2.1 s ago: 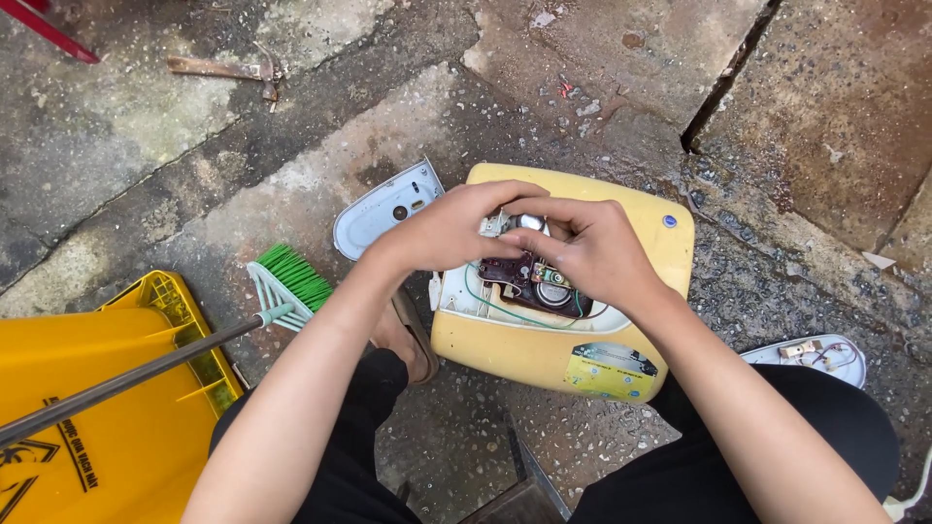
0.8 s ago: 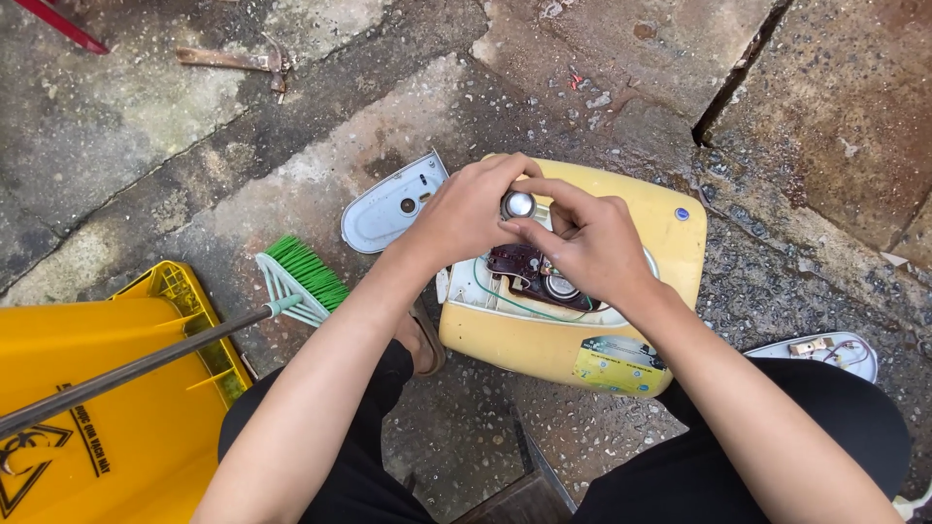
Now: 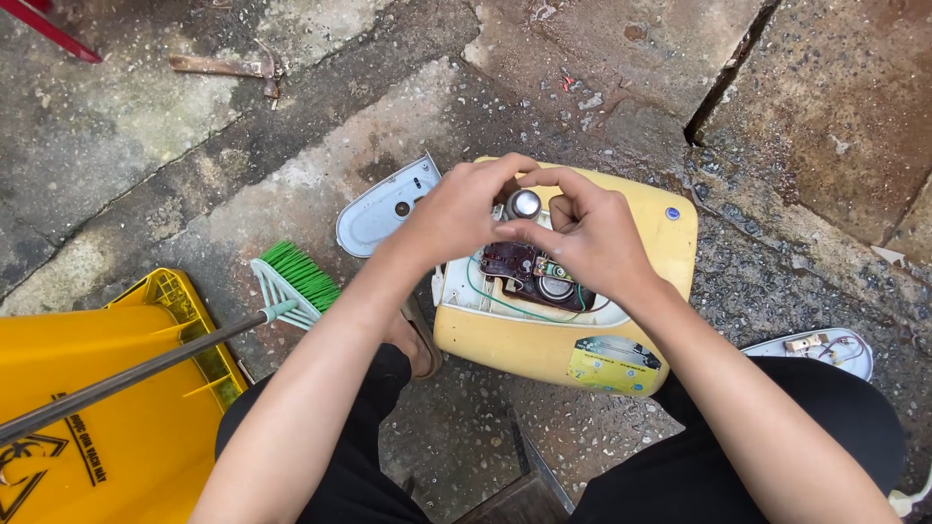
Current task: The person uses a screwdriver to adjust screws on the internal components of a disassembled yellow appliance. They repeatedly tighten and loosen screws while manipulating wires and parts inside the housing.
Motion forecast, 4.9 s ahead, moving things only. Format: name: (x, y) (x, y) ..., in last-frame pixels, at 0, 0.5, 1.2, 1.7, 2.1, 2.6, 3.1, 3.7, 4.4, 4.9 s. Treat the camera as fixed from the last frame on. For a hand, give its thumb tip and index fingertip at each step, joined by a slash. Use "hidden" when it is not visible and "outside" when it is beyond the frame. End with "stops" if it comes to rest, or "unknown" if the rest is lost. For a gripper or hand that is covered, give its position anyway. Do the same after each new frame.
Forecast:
blue and grey screwdriver: (524, 207) (511, 209) (519, 201) (508, 209) (511, 206) (505, 187) (500, 189) (474, 192) (478, 194) (512, 199)
left hand: (532, 231)/(539, 169) (532, 239)/(524, 195) (521, 235)/(523, 188) (533, 251)/(535, 173) (528, 247)/(537, 167) (534, 206)/(539, 161) (538, 198)/(504, 182) (516, 189)/(463, 184) (515, 196)/(466, 189) (549, 190)/(514, 199)
right hand: (511, 234)/(522, 190) (513, 230)/(517, 194) (517, 224)/(520, 182) (519, 230)/(512, 197) (523, 227)/(518, 195) (524, 208)/(527, 176) (555, 185)/(542, 209) (511, 247)/(506, 239) (525, 235)/(516, 233) (521, 237)/(535, 232)

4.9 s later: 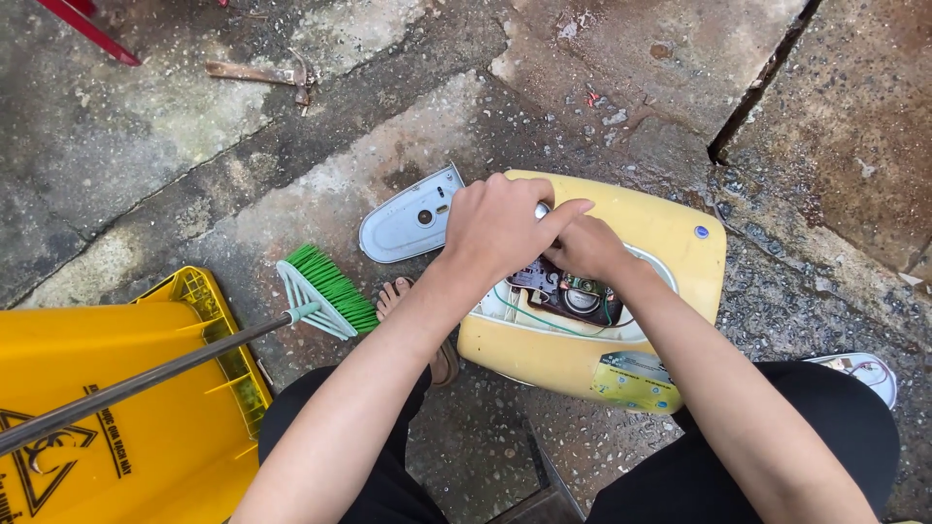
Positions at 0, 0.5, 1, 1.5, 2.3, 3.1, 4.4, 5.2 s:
blue and grey screwdriver: (542, 213) (519, 204) (518, 203) (548, 208) (556, 217) (516, 197) (480, 227) (478, 206)
left hand: (581, 205)/(543, 213) (559, 196)/(528, 208) (562, 197)/(526, 213) (568, 221)/(569, 210) (581, 241)/(562, 207) (549, 203)/(504, 195) (419, 179)/(435, 176) (536, 202)/(540, 187)
right hand: (542, 250)/(555, 245) (542, 240)/(546, 239) (541, 243)/(540, 241) (540, 245)/(551, 239) (539, 239)/(549, 241) (537, 244)/(538, 244) (608, 247)/(595, 248) (603, 223)/(592, 226)

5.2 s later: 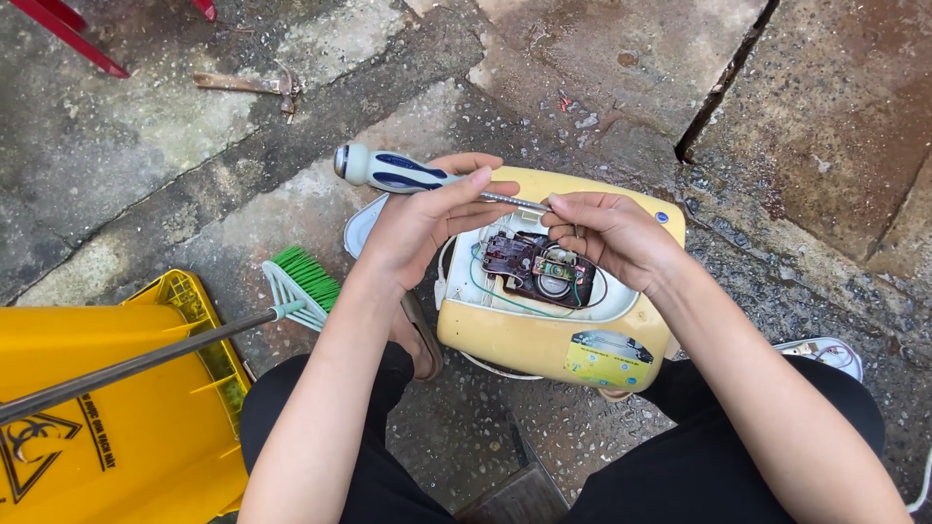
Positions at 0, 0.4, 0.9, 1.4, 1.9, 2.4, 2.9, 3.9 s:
blue and grey screwdriver: (437, 180) (377, 158) (287, 135) (285, 135) (325, 139) (358, 160) (393, 145) (398, 139)
small metal screw: (577, 230) (555, 227) (437, 217) hidden hidden hidden hidden hidden
left hand: (487, 172)/(496, 165) (399, 133)/(428, 122) (274, 109)/(302, 80) (268, 111)/(299, 84) (318, 110)/(353, 87) (353, 130)/(386, 111) (398, 115)/(428, 98) (410, 110)/(439, 93)
right hand: (561, 202)/(553, 207) (558, 183)/(534, 205) (443, 194)/(429, 202) (420, 247)/(430, 231) (544, 289)/(552, 244) (533, 291)/(536, 246) (530, 288)/(526, 249) (528, 285)/(520, 233)

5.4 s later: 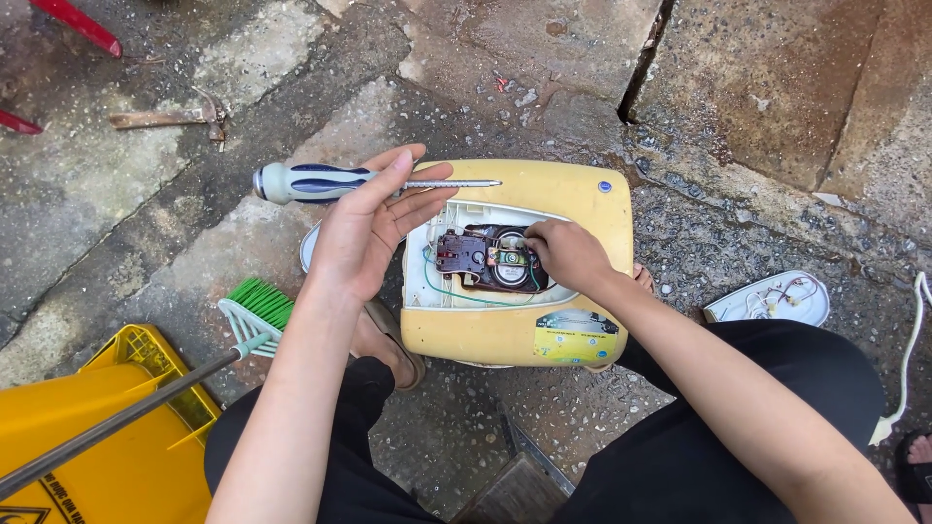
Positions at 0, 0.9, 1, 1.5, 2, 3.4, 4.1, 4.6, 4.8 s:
blue and grey screwdriver: (370, 183) (374, 184) (370, 180) (358, 181) (362, 186) (318, 169) (344, 171) (368, 176) (369, 177)
left hand: (400, 161)/(417, 150) (403, 160)/(426, 150) (399, 156)/(421, 149) (384, 157)/(408, 148) (386, 163)/(409, 153) (335, 138)/(358, 130) (370, 145)/(390, 143) (395, 152)/(413, 151) (397, 153)/(415, 153)
right hand: (533, 242)/(528, 238) (531, 240)/(524, 240) (532, 237)/(526, 238) (539, 240)/(532, 237) (541, 240)/(536, 237) (535, 241)/(534, 239) (534, 242)/(535, 245) (537, 245)/(536, 245) (545, 248)/(542, 256)

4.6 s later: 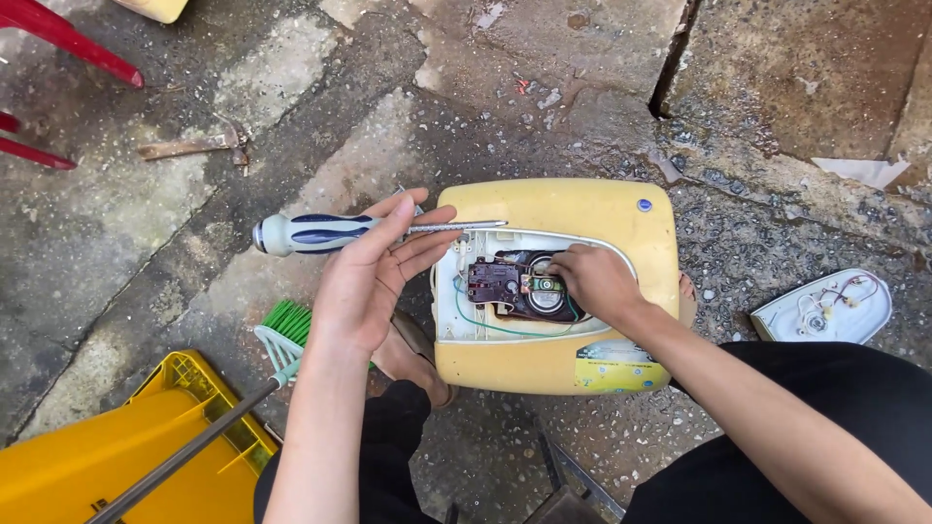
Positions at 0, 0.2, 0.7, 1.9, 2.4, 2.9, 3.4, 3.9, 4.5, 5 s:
brown wire: (550, 262) (555, 259) (592, 261) (533, 264) (532, 262) hidden hidden hidden hidden (523, 260)
right hand: (557, 267)/(555, 266) (566, 269)/(563, 276) (558, 217)/(552, 213) (539, 272)/(536, 269) (541, 270)/(539, 273) (542, 264)/(538, 270) (544, 264)/(542, 265) (548, 265)/(544, 267) (540, 272)/(533, 271) (527, 253)/(526, 251)

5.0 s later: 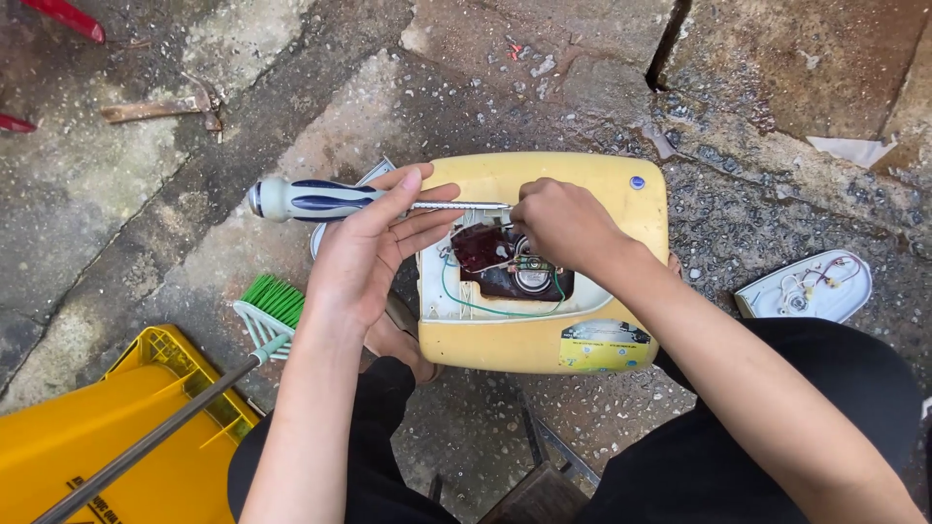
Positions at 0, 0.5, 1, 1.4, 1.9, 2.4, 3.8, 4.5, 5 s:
blue and grey screwdriver: (373, 202) (369, 202) (368, 203) (365, 207) (359, 200) (364, 208) (495, 242) (498, 255) (498, 244)
brown wire: (521, 233) (532, 217) (587, 212) (587, 206) (530, 179) (541, 156) (546, 148) stops
left hand: (406, 184)/(426, 168) (404, 186)/(424, 165) (406, 188)/(426, 167) (408, 186)/(424, 172) (400, 175)/(421, 158) (414, 187)/(424, 170) (534, 251)/(514, 256) (527, 268)/(515, 261) (522, 270)/(505, 259)
right hand: (525, 225)/(524, 224) (529, 224)/(524, 199) (610, 229)/(603, 232) (590, 228)/(604, 221) (538, 193)/(524, 182) (547, 165)/(543, 135) (496, 268)/(493, 229) (500, 285)/(507, 246) (503, 271)/(505, 237)

